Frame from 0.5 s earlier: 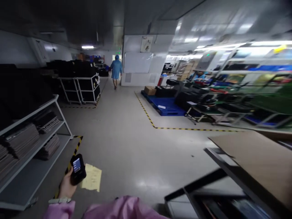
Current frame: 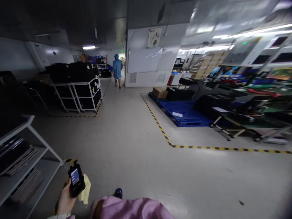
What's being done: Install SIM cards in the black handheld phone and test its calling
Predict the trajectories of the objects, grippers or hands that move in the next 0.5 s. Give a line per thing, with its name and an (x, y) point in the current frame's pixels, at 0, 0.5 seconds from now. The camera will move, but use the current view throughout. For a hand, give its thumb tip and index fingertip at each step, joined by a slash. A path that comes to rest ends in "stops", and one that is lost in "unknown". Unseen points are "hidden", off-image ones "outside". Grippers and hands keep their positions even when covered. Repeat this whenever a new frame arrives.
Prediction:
black handheld phone: (76, 180) (109, 103)
yellow paper note: (85, 189) (118, 108)
left hand: (75, 177)/(73, 170) (108, 102)/(109, 100)

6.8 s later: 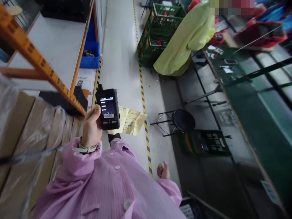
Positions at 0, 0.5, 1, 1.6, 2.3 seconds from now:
black handheld phone: (108, 109) (114, 22) (127, 35) (107, 17) outside
yellow paper note: (129, 121) (127, 31) (141, 45) (126, 12) outside
white pen: (143, 126) (146, 44) (153, 48) (140, 1) outside
left hand: (101, 103)/(104, 109) (108, 16)/(113, 16) (122, 29)/(127, 27) (105, 13)/(104, 11) outside

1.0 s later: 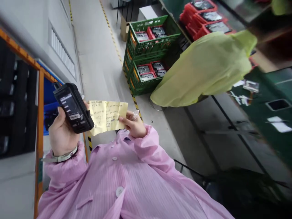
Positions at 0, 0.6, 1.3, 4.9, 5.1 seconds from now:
black handheld phone: (74, 108) (67, 70) outside outside outside
yellow paper note: (107, 116) (92, 61) outside outside outside
white pen: (134, 116) (108, 46) outside outside outside
left hand: (58, 105)/(70, 96) (61, 67)/(63, 62) outside outside outside
right hand: (117, 118)/(116, 117) (98, 47)/(102, 55) outside outside outside

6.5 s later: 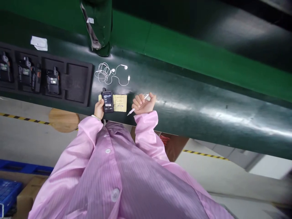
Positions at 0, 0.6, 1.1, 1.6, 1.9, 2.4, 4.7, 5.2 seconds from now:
white pen: (138, 104) (130, 108) (129, 106) (128, 116) (126, 119) (127, 118) (128, 113) (129, 112)
right hand: (151, 89)/(144, 103) (134, 90)/(130, 98) (132, 101)/(123, 103) (121, 110)/(120, 110) (119, 111)/(118, 111) (116, 110)/(117, 111) (117, 108)/(118, 105) (118, 106)/(120, 103)

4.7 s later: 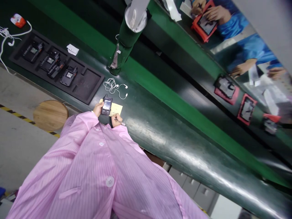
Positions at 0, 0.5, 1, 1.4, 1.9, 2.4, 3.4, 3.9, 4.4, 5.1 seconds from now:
black handheld phone: hidden hidden hidden (69, 99) outside outside outside outside outside (42, 38)
yellow paper note: hidden hidden (115, 113) (109, 113) (96, 112) (96, 109) hidden hidden hidden hidden
white pen: (120, 122) (121, 122) (117, 120) (117, 114) (105, 115) (96, 114) hidden hidden (74, 115) (95, 87)
right hand: (112, 114)/(114, 113) (113, 113)/(115, 112) (117, 114)/(121, 111) (110, 111)/(114, 110) (98, 112)/(104, 110) (93, 112)/(100, 109) unknown

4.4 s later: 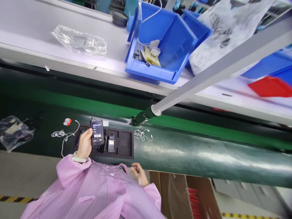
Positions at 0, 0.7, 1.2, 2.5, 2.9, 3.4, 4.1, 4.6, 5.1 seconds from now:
black handheld phone: (97, 132) (105, 130) (108, 130) (109, 131) stops
white pen: (139, 176) (137, 142) stops
left hand: (95, 128)/(97, 129) (103, 128)/(104, 127) (107, 129)/(107, 128) (109, 129)/(108, 131) (109, 129)/(109, 130) (108, 128)/(109, 131) (109, 129)/(108, 132) (109, 129)/(107, 133) (109, 130)/(110, 131)
right hand: (130, 164)/(130, 165) (141, 138)/(139, 134) (108, 128)/(109, 119) (110, 132)/(112, 122) (112, 129)/(112, 122) (110, 132)/(112, 122) stops

